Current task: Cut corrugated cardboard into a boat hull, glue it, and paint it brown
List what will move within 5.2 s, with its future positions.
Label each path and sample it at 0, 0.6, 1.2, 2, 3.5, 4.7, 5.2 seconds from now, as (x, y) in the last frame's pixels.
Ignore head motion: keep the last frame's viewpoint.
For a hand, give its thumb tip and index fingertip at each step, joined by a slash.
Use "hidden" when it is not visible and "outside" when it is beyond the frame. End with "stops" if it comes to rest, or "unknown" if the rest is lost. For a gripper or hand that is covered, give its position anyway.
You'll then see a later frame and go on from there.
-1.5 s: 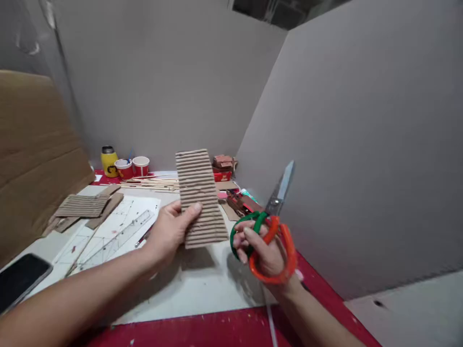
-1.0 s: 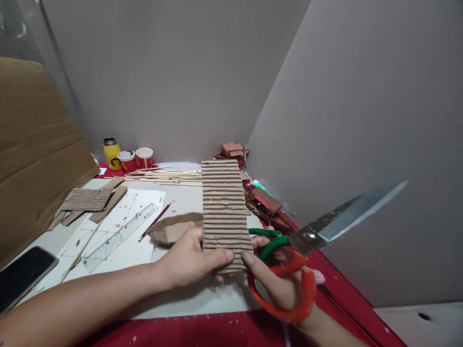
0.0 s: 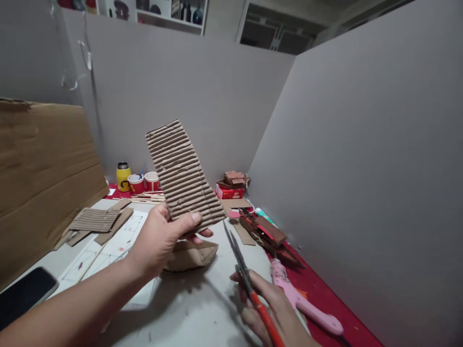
corrugated cardboard strip: (184, 180) (202, 195) (201, 200) (200, 201) (194, 205) (193, 210) (198, 222)
scissors with orange and green handles: (247, 284) (243, 285) (246, 287) (246, 289) (244, 293) stops
left hand: (206, 212)/(202, 208) (228, 234)/(217, 231) (226, 236)/(221, 235) (226, 236)/(223, 237) (217, 225)/(219, 224) (218, 226)/(218, 228) (224, 237)/(223, 235)
right hand: (237, 304)/(234, 292) (234, 314)/(239, 302) (242, 309)/(232, 302) (242, 301)/(239, 312) (239, 309)/(246, 326) (238, 310)/(248, 328) (239, 310)/(243, 321)

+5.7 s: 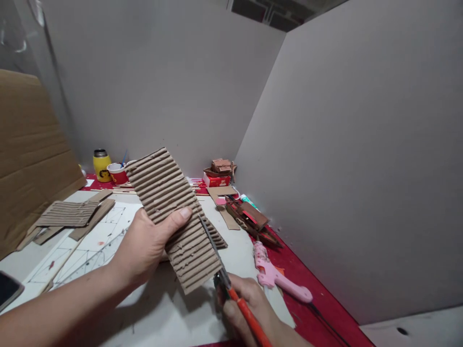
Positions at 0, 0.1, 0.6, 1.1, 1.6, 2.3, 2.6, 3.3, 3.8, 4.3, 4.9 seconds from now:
corrugated cardboard strip: (175, 217) (178, 220) (184, 231) (188, 242) (189, 246) (194, 253) (193, 254) (198, 266) (208, 281) (209, 294) (199, 307)
scissors with orange and green handles: (226, 282) (227, 280) (229, 281) (230, 279) (231, 288) (234, 288) (230, 284) (233, 287) (242, 296) (232, 283) (233, 284)
left hand: (193, 208)/(191, 209) (195, 212)/(192, 212) (199, 216)/(196, 218) (207, 228)/(207, 227) (201, 218)/(203, 222) (206, 224)/(205, 228) (199, 214)/(198, 219) (199, 216)/(202, 220) (209, 227)/(211, 228) (214, 237)/(214, 248) (225, 259)/(224, 259)
right hand: (221, 307)/(227, 311) (220, 303)/(226, 306) (223, 301)/(224, 308) (220, 297)/(217, 297) (222, 311)/(220, 311) (224, 305)/(210, 306) (218, 300)/(209, 302) (219, 306)/(214, 307) (221, 305)/(214, 306) (214, 299)/(204, 285) (225, 304)/(224, 311)

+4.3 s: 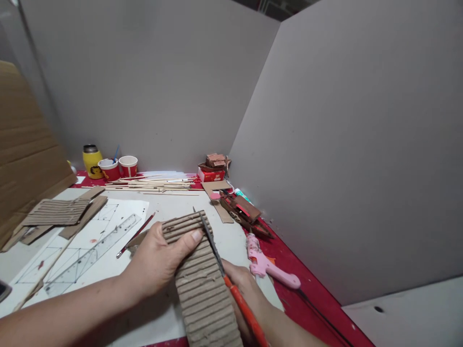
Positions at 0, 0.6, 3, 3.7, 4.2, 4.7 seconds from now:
corrugated cardboard strip: (200, 287) (190, 300) (216, 294) (190, 296) (192, 249) (182, 246)
scissors with orange and green handles: (224, 275) (225, 276) (247, 271) (233, 238) (271, 235) (243, 274)
left hand: (205, 231)/(205, 242) (216, 252)/(215, 252) (217, 270)/(214, 268) (206, 283)/(211, 284) (202, 274)/(206, 281) (207, 269)/(195, 287)
right hand: (206, 291)/(197, 278) (217, 295)/(216, 302) (225, 298)/(211, 287) (218, 257)/(225, 258) (240, 242)/(239, 247) (211, 293)/(214, 288)

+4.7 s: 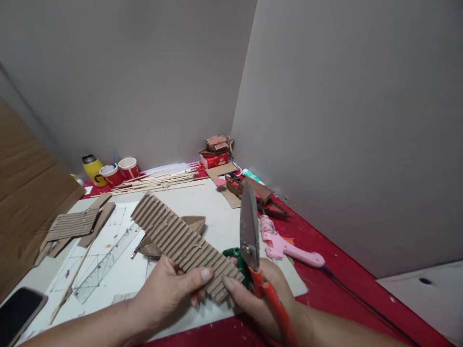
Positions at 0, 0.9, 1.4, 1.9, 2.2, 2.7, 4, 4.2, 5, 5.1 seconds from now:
corrugated cardboard strip: (186, 246) (141, 208) (124, 206) (133, 207) (139, 208) (138, 209) (145, 207) stops
scissors with orange and green handles: (252, 267) (235, 257) (229, 263) (224, 268) (221, 272) (225, 272) (226, 274) (231, 272) (224, 277) (224, 277)
left hand: (212, 267)/(204, 285) (167, 221)/(170, 222) (158, 217)/(162, 216) (168, 225)/(174, 226) (175, 229)/(173, 228) (177, 230)/(176, 230) (181, 234)/(180, 236) (181, 236)/(180, 237) (182, 236)/(183, 235) (183, 235)/(184, 233)
right hand: (220, 290)/(224, 283) (236, 279)/(218, 271) unknown

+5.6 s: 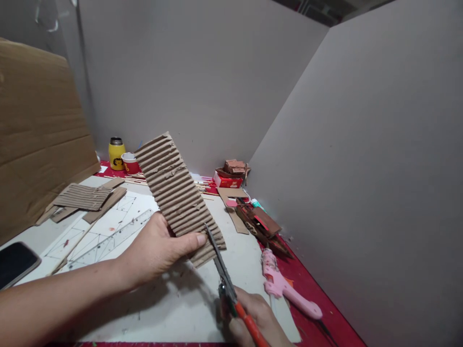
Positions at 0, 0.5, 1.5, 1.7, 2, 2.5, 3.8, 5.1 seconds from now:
corrugated cardboard strip: (179, 198) (177, 200) (179, 206) (180, 217) (177, 217) (180, 225) (186, 239) (167, 200)
scissors with orange and green handles: (229, 291) (229, 289) (236, 289) (235, 291) (238, 293) (237, 297) (242, 299) hidden
left hand: (217, 237)/(215, 234) (206, 223)/(203, 228) (204, 222)/(200, 220) (205, 224)/(202, 227) (205, 227)/(202, 229) (206, 233)/(204, 241) (211, 245)/(207, 255) (210, 233)/(206, 248)
right hand: (230, 322)/(233, 324) (233, 323)/(229, 320) (238, 328)/(233, 325) (238, 325)/(228, 320) (242, 327)/(238, 326) (235, 325)/(232, 318) (234, 332)/(227, 320) unknown

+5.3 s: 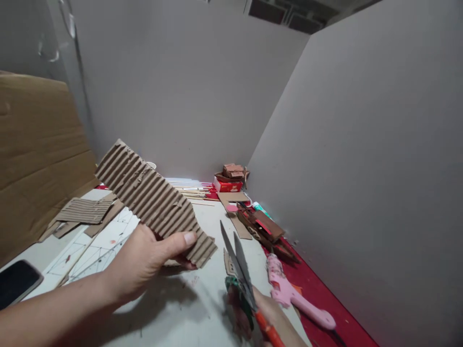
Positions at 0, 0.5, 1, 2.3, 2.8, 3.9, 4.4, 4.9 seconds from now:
corrugated cardboard strip: (153, 201) (155, 201) (155, 202) (179, 244) (229, 264) (191, 281) (193, 287) (195, 289)
scissors with orange and green handles: hidden (239, 300) hidden hidden (352, 281) (238, 297) (233, 300) (233, 302)
left hand: (199, 233)/(196, 245) (201, 239)/(194, 256) (203, 239)/(195, 255) (224, 271)/(232, 290) outside (200, 236)/(209, 239) (202, 242)/(209, 240) (204, 244)/(210, 245)

